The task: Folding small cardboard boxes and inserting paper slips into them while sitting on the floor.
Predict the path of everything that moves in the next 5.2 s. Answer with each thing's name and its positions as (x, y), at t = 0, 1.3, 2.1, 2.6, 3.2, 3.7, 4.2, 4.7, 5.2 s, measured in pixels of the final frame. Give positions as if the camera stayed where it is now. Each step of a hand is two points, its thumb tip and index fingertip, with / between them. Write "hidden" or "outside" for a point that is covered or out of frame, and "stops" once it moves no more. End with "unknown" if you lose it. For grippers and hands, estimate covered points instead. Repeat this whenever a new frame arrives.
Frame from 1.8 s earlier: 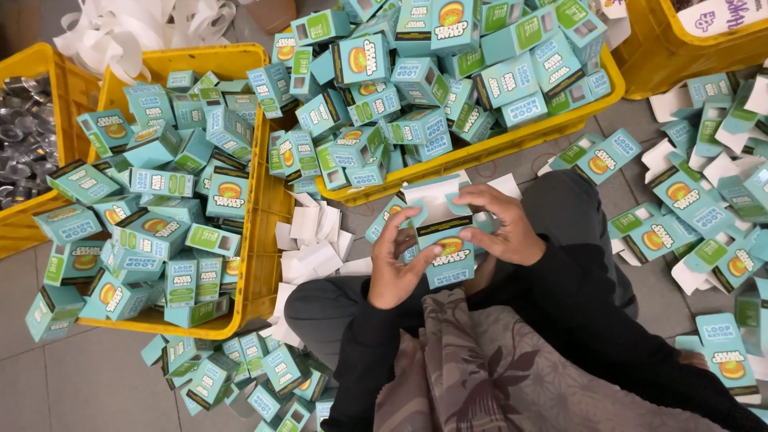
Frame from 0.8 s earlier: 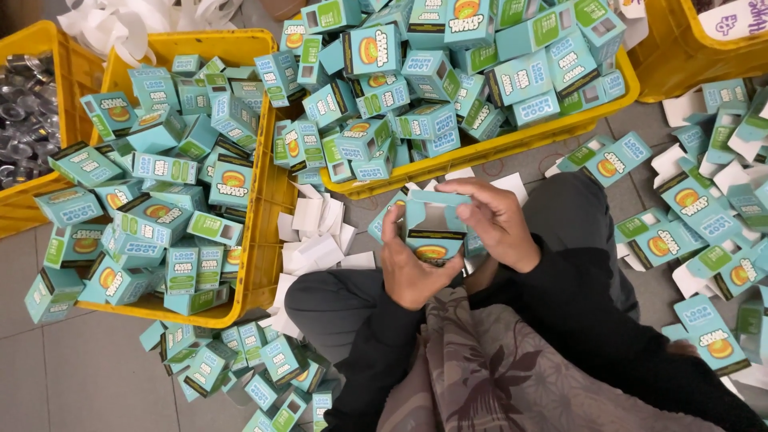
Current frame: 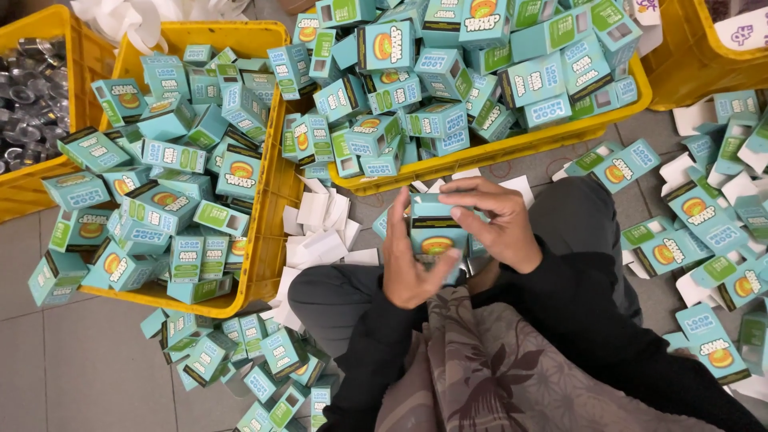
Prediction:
teal printed cardboard box: (438, 234) (435, 283) (430, 257) (430, 254) (435, 259) (434, 258) (441, 254) (437, 251) (435, 251)
left hand: (451, 247)/(402, 190) (395, 219)/(399, 217) (438, 251)/(386, 197) (439, 247)/(400, 221) (440, 242)/(404, 224) (438, 241)/(402, 228) (438, 241)/(402, 233) (462, 260)/(414, 200) (462, 265)/(418, 196)
right hand: (450, 209)/(440, 199) (442, 216)/(424, 208) (440, 223)/(429, 211) (438, 219)/(433, 205) (446, 222)/(440, 217) (445, 238)/(439, 225) (445, 235)/(433, 219) (429, 219)/(427, 202) (444, 213)/(428, 207)

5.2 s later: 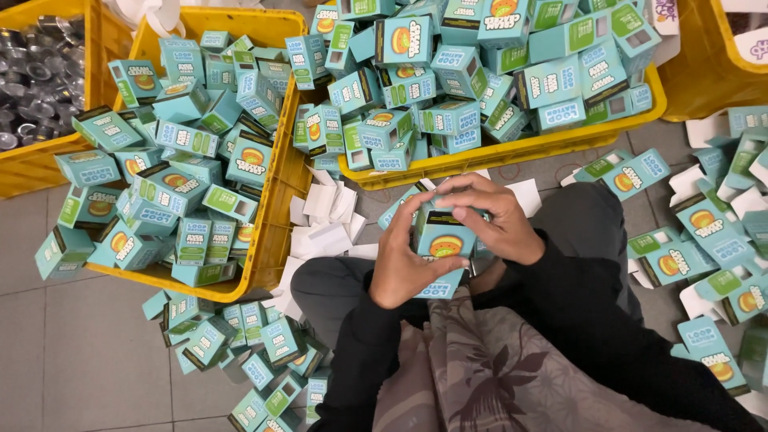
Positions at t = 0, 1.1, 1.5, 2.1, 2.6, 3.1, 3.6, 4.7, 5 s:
teal printed cardboard box: (444, 246) (440, 250) (439, 244) (449, 244) (450, 246) (451, 244) (454, 250) (468, 251) (440, 246)
left hand: (470, 261)/(430, 190) (479, 259)/(431, 192) (476, 250)/(427, 189) (477, 245)/(429, 201) (470, 235)/(436, 208) (471, 237)/(433, 213) (461, 232)/(433, 218) (450, 231)/(432, 211) (415, 226)/(406, 223)
right hand: (456, 208)/(440, 201) (475, 213)/(454, 211) (469, 229)/(457, 223) (480, 213)/(463, 213) (451, 225)/(441, 218) (446, 226)/(445, 220) (462, 213)/(465, 211) (461, 202)/(476, 202) (462, 226)/(455, 198)

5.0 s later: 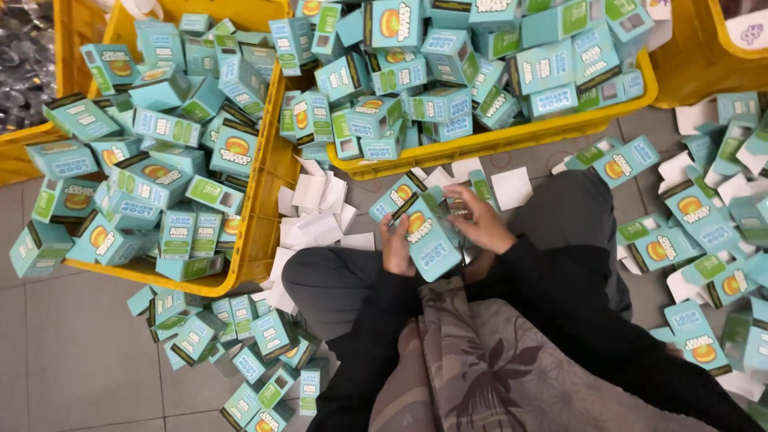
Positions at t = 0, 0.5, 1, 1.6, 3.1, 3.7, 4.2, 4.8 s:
teal printed cardboard box: (430, 236) (431, 225) (396, 227) (363, 234) (370, 225) (372, 231) stops
white paper slip: (511, 188) (511, 188) (511, 188) (509, 188) (322, 221) hidden hidden hidden
left hand: (405, 217)/(396, 214) (394, 219)/(400, 215) (418, 248)/(393, 228) (379, 240)/(353, 228) (388, 237)/(358, 224) (381, 237)/(361, 225) stops
right hand: (452, 216)/(445, 188) (437, 235)/(435, 202) (466, 199)/(464, 183) (510, 195)/(509, 173) (378, 227)/(367, 221) (373, 238)/(377, 236) (377, 226)/(373, 225) (376, 232)/(371, 235)

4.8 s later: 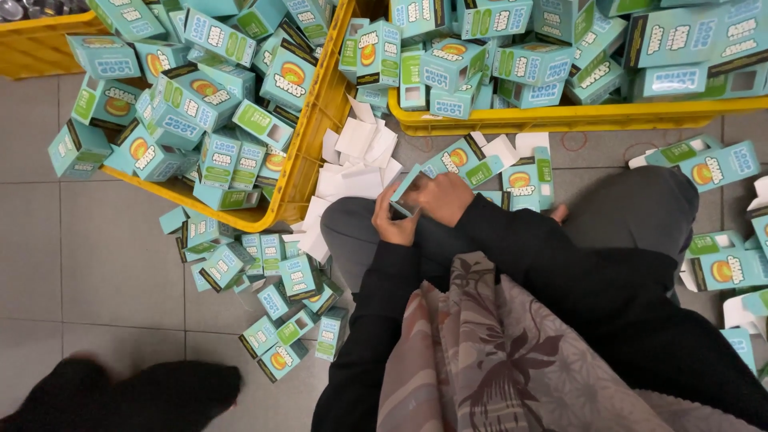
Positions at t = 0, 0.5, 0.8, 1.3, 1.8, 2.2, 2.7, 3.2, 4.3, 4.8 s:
teal printed cardboard box: (408, 193) (410, 192) (404, 191) (414, 194) (447, 215) (464, 242) (466, 240) (467, 245) (472, 234) (469, 232)
left hand: (422, 199)/(398, 182) (420, 200)/(399, 185) (416, 199)/(398, 183) (418, 197)/(404, 182) (469, 248)/(432, 197) (475, 260)/(446, 234) (481, 268)/(449, 245) (478, 261)/(440, 222) (495, 249)/(426, 193) (500, 251)/(433, 187)
right hand: (416, 194)/(411, 196) (410, 196)/(408, 199) (411, 195)/(409, 191) (414, 202)/(413, 202) (474, 237)/(477, 186) (485, 254)/(475, 218) (495, 255)/(491, 234) (487, 246)/(504, 183) (494, 226)/(475, 200) (513, 210)/(482, 201)

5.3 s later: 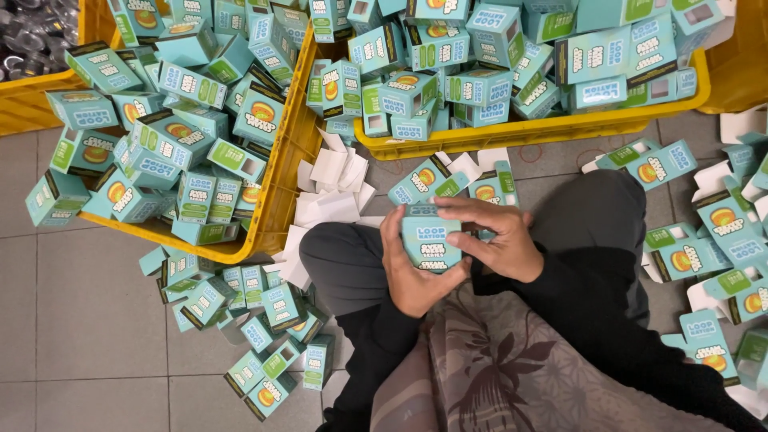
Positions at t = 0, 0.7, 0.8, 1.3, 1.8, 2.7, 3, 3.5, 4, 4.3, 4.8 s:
teal printed cardboard box: (432, 238) (435, 236) (433, 236) (443, 234) (416, 217) (383, 198) (96, 114) (107, 107) (95, 108) stops
teal printed cardboard box: (426, 182) (426, 182) (426, 182) (426, 182) (426, 182) (426, 182) (426, 182) (426, 182) (410, 170) (428, 196) (461, 236)
left hand: (469, 254)/(401, 203) (468, 249)/(413, 213) (467, 248)/(413, 211) (467, 268)/(416, 202) (411, 215)/(390, 201) (387, 203)/(349, 186) (152, 100)/(61, 129) (154, 99)/(73, 117) (396, 201)/(374, 184) (418, 237)/(402, 170) (457, 248)/(462, 213)
right hand: (448, 237)/(440, 211) (448, 227)/(438, 211) (445, 224)/(433, 206) (454, 209)/(441, 201) (431, 200)/(418, 185) (429, 206)/(420, 167) (463, 216)/(462, 189) (474, 220)/(474, 184) (444, 183)/(444, 178) (463, 190)/(454, 196) (503, 213)/(496, 163)

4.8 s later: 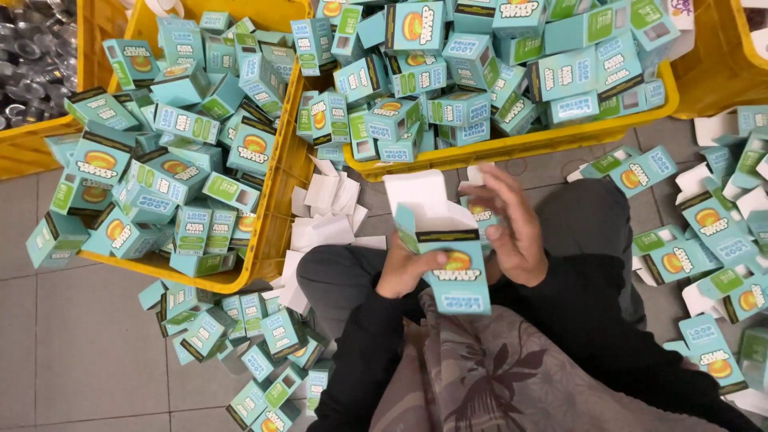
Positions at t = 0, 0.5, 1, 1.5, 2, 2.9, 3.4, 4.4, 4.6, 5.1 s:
teal printed cardboard box: (446, 252) (444, 234) (444, 256) (443, 269) (438, 248) (434, 250) (430, 252) (430, 257) (432, 255) (439, 220)
left hand: (448, 263)/(451, 229) (447, 224)/(404, 204) (443, 244)/(422, 216) (436, 253)/(419, 229) (467, 264)/(389, 210) (465, 264)/(392, 212) (463, 266)/(392, 206) (462, 258)/(405, 209) (421, 236)/(399, 201) (412, 245)/(393, 200)
right hand: (486, 228)/(477, 182) (462, 213)/(453, 216) (455, 234)/(448, 210) (456, 249)/(465, 230) (449, 226)/(447, 213) (454, 219)/(438, 212) (462, 215)/(440, 212) (445, 229)/(440, 207) (448, 209)/(441, 185) (450, 239)/(459, 179)

